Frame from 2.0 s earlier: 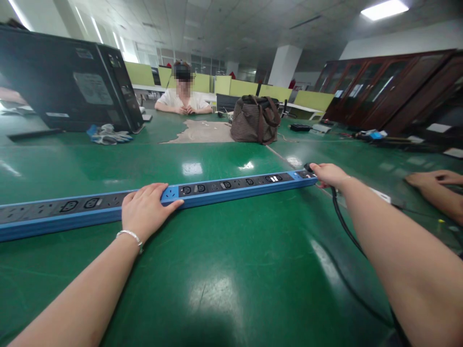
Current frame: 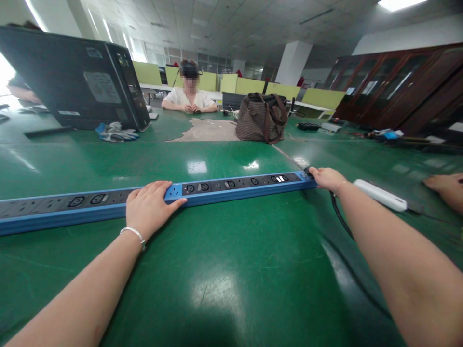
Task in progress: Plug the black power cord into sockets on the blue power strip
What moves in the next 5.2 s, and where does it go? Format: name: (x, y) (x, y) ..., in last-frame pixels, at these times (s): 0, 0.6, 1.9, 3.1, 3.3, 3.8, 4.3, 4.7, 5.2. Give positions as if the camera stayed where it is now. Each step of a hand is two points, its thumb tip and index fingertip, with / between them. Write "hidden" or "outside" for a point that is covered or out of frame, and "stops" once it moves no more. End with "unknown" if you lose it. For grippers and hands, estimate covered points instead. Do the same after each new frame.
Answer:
black power cord with plug: (308, 171) (301, 172) (297, 174) (313, 163) (279, 173) (268, 177) stops
right hand: (308, 170)/(309, 178) (302, 169)/(304, 178) (294, 173)/(298, 178) (315, 164)/(304, 174) (282, 168)/(283, 183) (269, 173)/(273, 184) (267, 176)/(272, 185) (267, 176)/(272, 185) (267, 176)/(272, 178)

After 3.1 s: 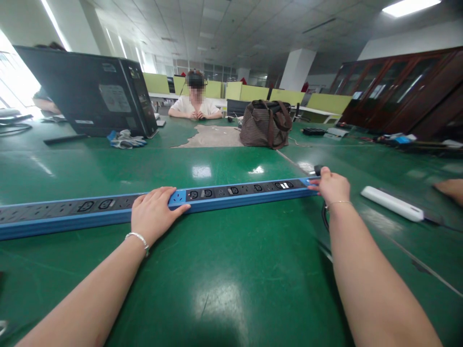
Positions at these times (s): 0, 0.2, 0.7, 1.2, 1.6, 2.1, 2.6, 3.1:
black power cord with plug: (318, 170) (283, 180) (271, 183) stops
right hand: (320, 170)/(309, 180) (286, 174)/(287, 189) (272, 180)/(277, 191) (270, 183)/(276, 192) (270, 182)/(275, 192) (270, 183)/(276, 184) (270, 182)/(270, 182) (269, 183)/(269, 182)

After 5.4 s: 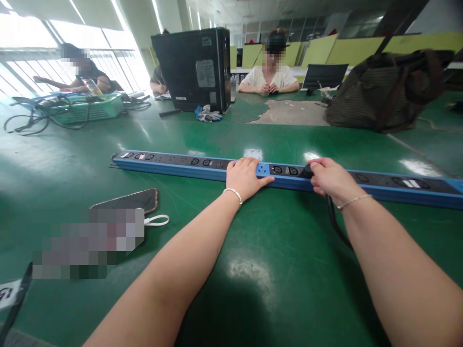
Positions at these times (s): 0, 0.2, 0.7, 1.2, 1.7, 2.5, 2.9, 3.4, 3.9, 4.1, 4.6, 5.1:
black power cord with plug: (307, 172) (307, 172) (307, 171) (308, 169) (352, 140) (265, 164) (262, 165) (262, 167) stops
left hand: (273, 178)/(259, 163) (273, 178)/(260, 162) (272, 178)/(260, 162) (272, 178)/(258, 157) (272, 179)/(257, 157) (248, 170)/(252, 153) (248, 169)/(252, 155) (248, 168)/(252, 155) (247, 169)/(252, 157) (251, 169)/(254, 160) (270, 172)/(268, 160) (270, 173)/(268, 166)
right hand: (309, 163)/(305, 163) (308, 164)/(304, 164) (312, 163)/(305, 163) (312, 165)/(306, 163) (358, 137)/(350, 132) (271, 161)/(267, 155) (267, 161)/(263, 155) (264, 163)/(259, 158) (258, 161)/(254, 161) (261, 160)/(256, 161) (301, 175)/(293, 168) (286, 180)/(288, 165)

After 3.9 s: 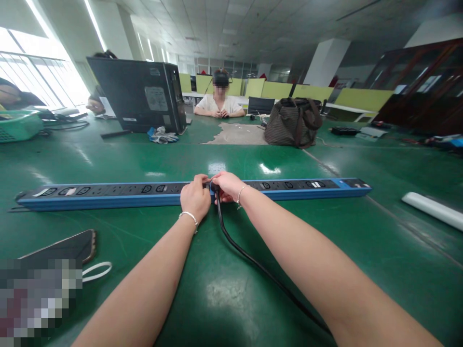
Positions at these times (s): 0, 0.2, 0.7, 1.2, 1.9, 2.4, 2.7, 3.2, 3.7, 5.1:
black power cord with plug: (216, 187) (215, 187) (216, 188) (215, 190) (216, 188) (163, 175) (168, 182) (171, 186) stops
left hand: (203, 190)/(207, 178) (206, 190)/(209, 180) (223, 190)/(221, 180) (223, 192)/(221, 184) (222, 189)/(221, 181) (171, 176)/(169, 169) (172, 184)/(173, 177) (176, 189)/(176, 180) (176, 193)/(173, 176) (174, 188)/(166, 191)
right hand: (212, 182)/(209, 182) (214, 181)/(210, 181) (247, 189)/(241, 184) (237, 195)/(238, 182) stops

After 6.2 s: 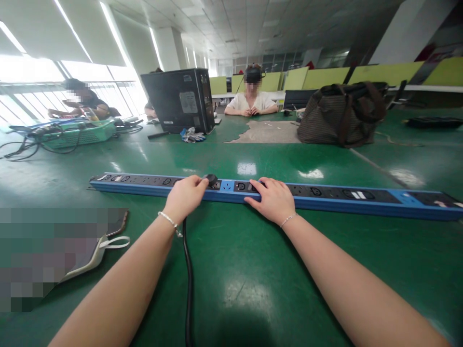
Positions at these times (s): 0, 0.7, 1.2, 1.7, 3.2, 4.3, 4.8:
black power cord with plug: (211, 180) (228, 180) (227, 181) (228, 183) (224, 186) (225, 184) (230, 179)
left hand: (206, 180)/(203, 191) (227, 179)/(219, 186) (227, 180)/(218, 188) (231, 184)/(223, 192) (218, 183)/(221, 182) stops
right hand: (247, 198)/(251, 182) (247, 198)/(251, 182) (247, 198)/(252, 181) (243, 199)/(243, 179) (220, 191)/(224, 183) (226, 188)/(226, 176) (231, 182)/(230, 171)

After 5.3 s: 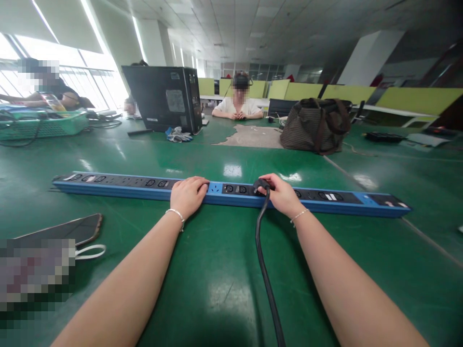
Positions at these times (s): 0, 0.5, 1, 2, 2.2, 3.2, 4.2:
black power cord with plug: (262, 184) (259, 185) (260, 186) (258, 193) (258, 194) (259, 193) (258, 190)
left hand: (206, 185)/(209, 185) (206, 185)/(209, 184) (206, 185)/(209, 185) (206, 185)/(209, 185) (206, 185)/(209, 185) (225, 200)/(230, 189) (225, 200)/(230, 189)

